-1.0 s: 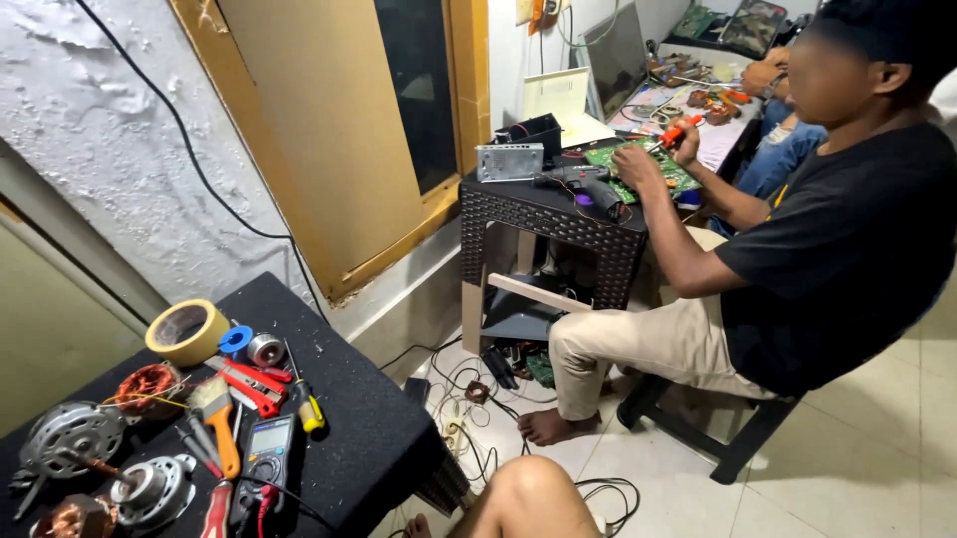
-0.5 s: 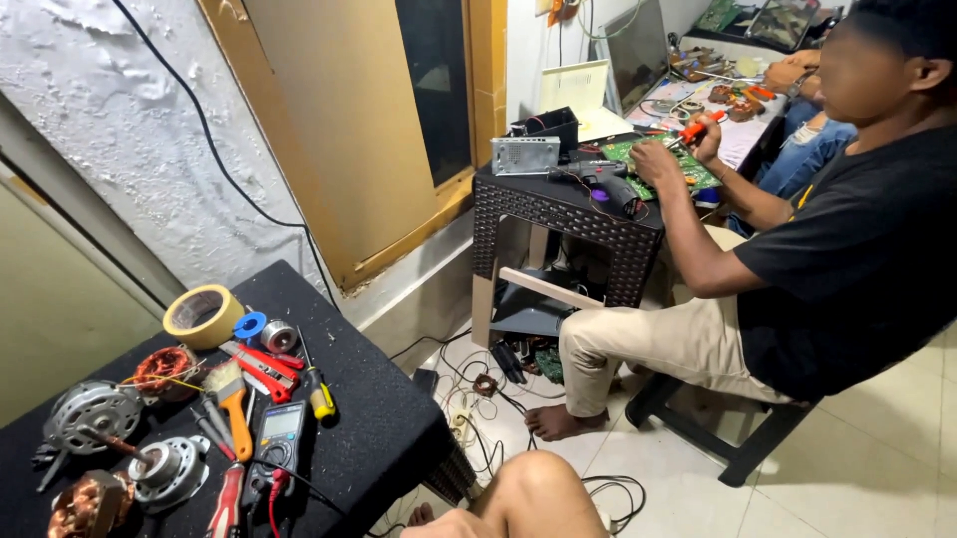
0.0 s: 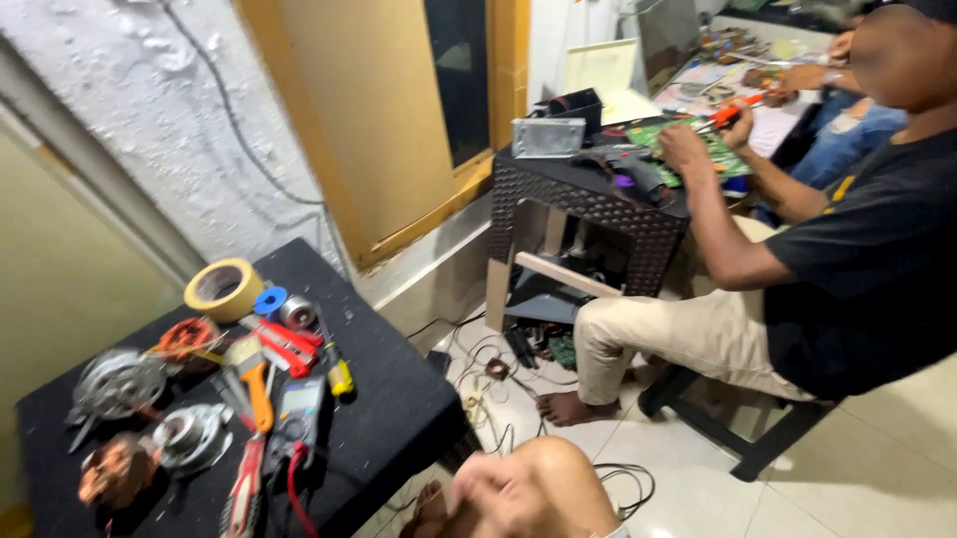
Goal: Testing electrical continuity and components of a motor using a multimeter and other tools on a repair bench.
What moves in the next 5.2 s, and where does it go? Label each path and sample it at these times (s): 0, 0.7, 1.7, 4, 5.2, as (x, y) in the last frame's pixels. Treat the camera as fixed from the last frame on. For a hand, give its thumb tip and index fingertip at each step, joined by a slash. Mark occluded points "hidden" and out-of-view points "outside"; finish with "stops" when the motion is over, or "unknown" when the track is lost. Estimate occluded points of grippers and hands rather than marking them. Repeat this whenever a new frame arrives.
thin copper wire: hidden (373, 516) outside (738, 382) (342, 537)
left hand: (369, 503)/(374, 497) outside outside unknown
right hand: (462, 478)/(459, 501) (439, 446)/(430, 476) outside (829, 305)/(801, 321) (588, 304)/(592, 298)

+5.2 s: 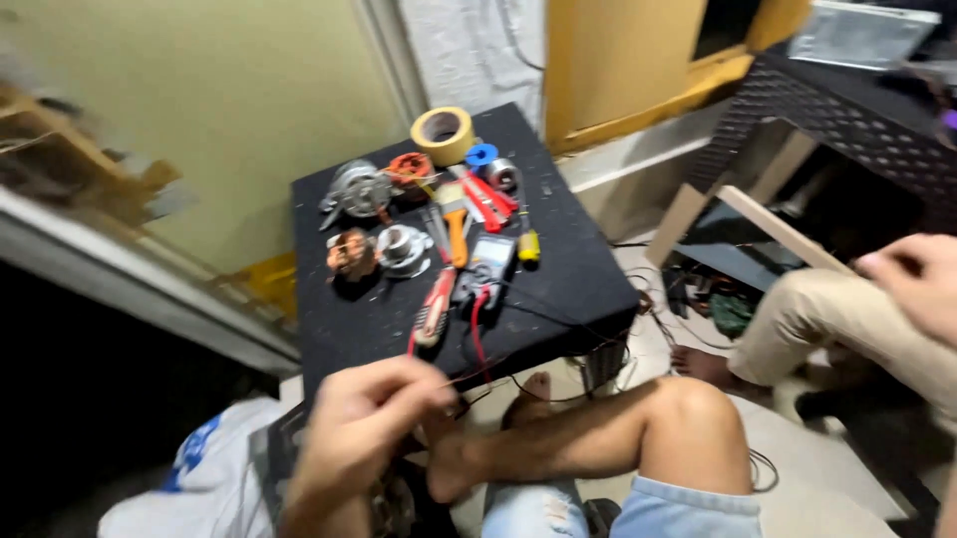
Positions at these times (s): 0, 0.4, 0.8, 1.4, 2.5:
thin copper wire: (501, 371) (550, 346) (534, 301) (503, 296) (512, 283)
left hand: (438, 386)/(441, 401) (543, 343)/(560, 353) (524, 319)/(538, 316) (495, 281)/(503, 286) (500, 301)/(508, 298)
right hand: (832, 259)/(838, 255) (561, 344)/(544, 333) (541, 290)/(534, 292) (510, 313)/(507, 303) (519, 283)/(518, 279)

